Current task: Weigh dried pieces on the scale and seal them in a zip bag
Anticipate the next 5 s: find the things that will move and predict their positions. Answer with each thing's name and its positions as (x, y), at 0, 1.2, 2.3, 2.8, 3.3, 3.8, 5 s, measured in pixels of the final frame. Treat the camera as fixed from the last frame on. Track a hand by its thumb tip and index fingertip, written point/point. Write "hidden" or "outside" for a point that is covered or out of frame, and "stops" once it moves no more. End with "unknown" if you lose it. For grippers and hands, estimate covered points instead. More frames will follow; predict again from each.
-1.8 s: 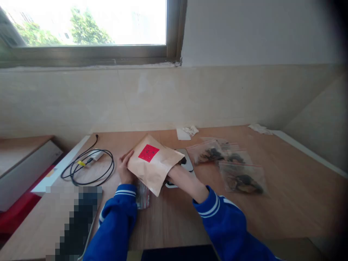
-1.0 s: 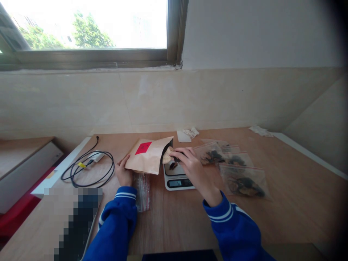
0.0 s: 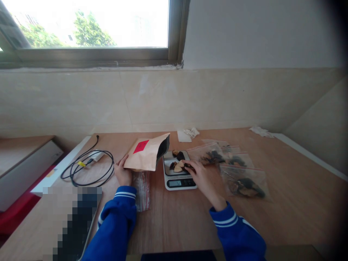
right hand: (188, 167)/(182, 162) (192, 158)/(190, 157) (178, 149)/(176, 147) (171, 150)/(169, 148) (187, 148)/(185, 146) (188, 154)/(187, 153) (192, 153)/(190, 152)

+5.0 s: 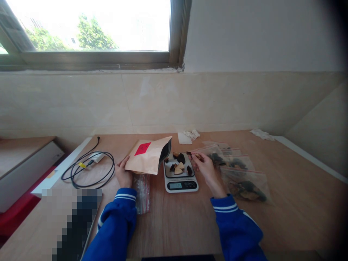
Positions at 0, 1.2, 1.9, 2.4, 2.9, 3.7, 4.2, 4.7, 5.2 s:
brown paper pouch with red label: (148, 155) (148, 156) (147, 154) (148, 155) (148, 155) (146, 152) (137, 148) (127, 143) (130, 144)
right hand: (193, 155)/(191, 154) (188, 158)/(187, 159) (174, 156)/(170, 155) (173, 156)/(173, 156) (176, 158)/(174, 157) (182, 158)/(174, 159) (188, 153)/(179, 153) (176, 164)/(171, 162) (203, 179)/(195, 176)

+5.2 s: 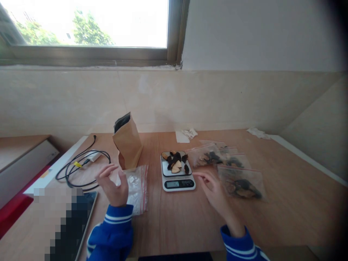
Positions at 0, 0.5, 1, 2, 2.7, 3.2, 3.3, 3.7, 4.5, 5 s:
clear zip bag: hidden (132, 192) (160, 195) (149, 169) (154, 172) stops
bunch of tan and dark dried pieces: (177, 167) (177, 167) (177, 167) (177, 167) (178, 167) (187, 165) (191, 162) (180, 151) hidden hidden
bunch of dark dried pieces: hidden hidden hidden (172, 161) (172, 161) (172, 161) (172, 161) (172, 161) (172, 165) (177, 170)
left hand: (122, 172)/(116, 167) (136, 194)/(137, 193) (159, 191)/(159, 181) (146, 167)/(143, 161) (148, 170)/(146, 164) unknown
right hand: (200, 177)/(192, 175) (200, 198)/(193, 195) (166, 192)/(163, 199) (189, 170)/(185, 168) (177, 166)/(183, 152) (182, 165)/(186, 157) (185, 163)/(188, 156) (173, 154)/(175, 144) (168, 169)/(167, 158) (171, 171)/(171, 166)

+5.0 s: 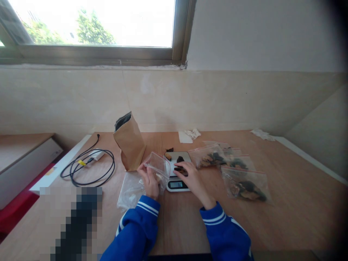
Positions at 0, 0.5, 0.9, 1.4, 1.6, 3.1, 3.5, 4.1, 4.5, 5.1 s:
clear zip bag: (156, 172) (159, 174) (159, 174) (158, 173) (158, 174) (156, 173) (155, 173) (156, 173) (157, 174) (171, 176)
bunch of dark dried pieces: (181, 170) (175, 154) (165, 159) hidden hidden hidden hidden hidden hidden hidden
dark and tan dried piece: (181, 159) (181, 161) (181, 163) (182, 164) (179, 162) (165, 170) (164, 169) (165, 170) (165, 171) hidden
right hand: (175, 171)/(174, 166) (171, 154)/(167, 152) (160, 161)/(161, 154) (182, 165)/(179, 161) (181, 158)/(179, 158) (170, 139)/(169, 141) (172, 147)/(170, 146) (171, 157)/(165, 153) (177, 162)/(171, 160) (185, 173)/(180, 168)

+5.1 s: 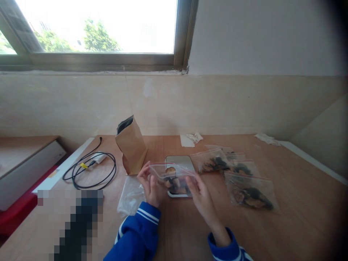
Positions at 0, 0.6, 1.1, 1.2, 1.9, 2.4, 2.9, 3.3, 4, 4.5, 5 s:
clear zip bag: (172, 181) (186, 191) (186, 198) (185, 198) (188, 201) (189, 199) (186, 199) (189, 199) (187, 201) stops
left hand: (153, 177)/(148, 169) (166, 184)/(168, 182) (165, 186)/(167, 185) (164, 185)/(166, 186) (167, 187)/(168, 188) (169, 188)/(169, 186) (170, 189)/(170, 189) (174, 191)/(173, 189) (173, 191)/(172, 192) stops
right hand: (187, 178)/(182, 173) (208, 185)/(200, 180) (207, 188)/(200, 186) (208, 188)/(201, 187) (213, 191)/(206, 189) (214, 190)/(204, 189) (208, 190)/(205, 188) (209, 191)/(205, 189) (205, 193)/(202, 189) (202, 196)/(196, 192) (199, 195)/(196, 195)

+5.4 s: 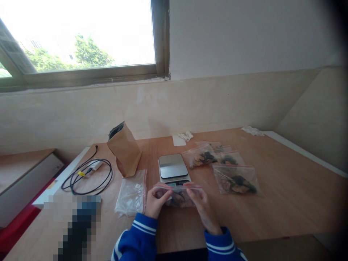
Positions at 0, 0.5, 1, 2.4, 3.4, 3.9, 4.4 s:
clear zip bag: (177, 196) (176, 197) (175, 198) (176, 200) (191, 187) (205, 163) (201, 167)
left hand: (171, 191)/(170, 191) (170, 190)/(169, 191) (172, 192)/(171, 194) (167, 189)/(168, 195) (156, 186)/(167, 184) (142, 183)/(141, 177) unknown
right hand: (187, 189)/(184, 187) (182, 190)/(182, 193) (178, 192)/(176, 192) (185, 190)/(179, 195) unknown

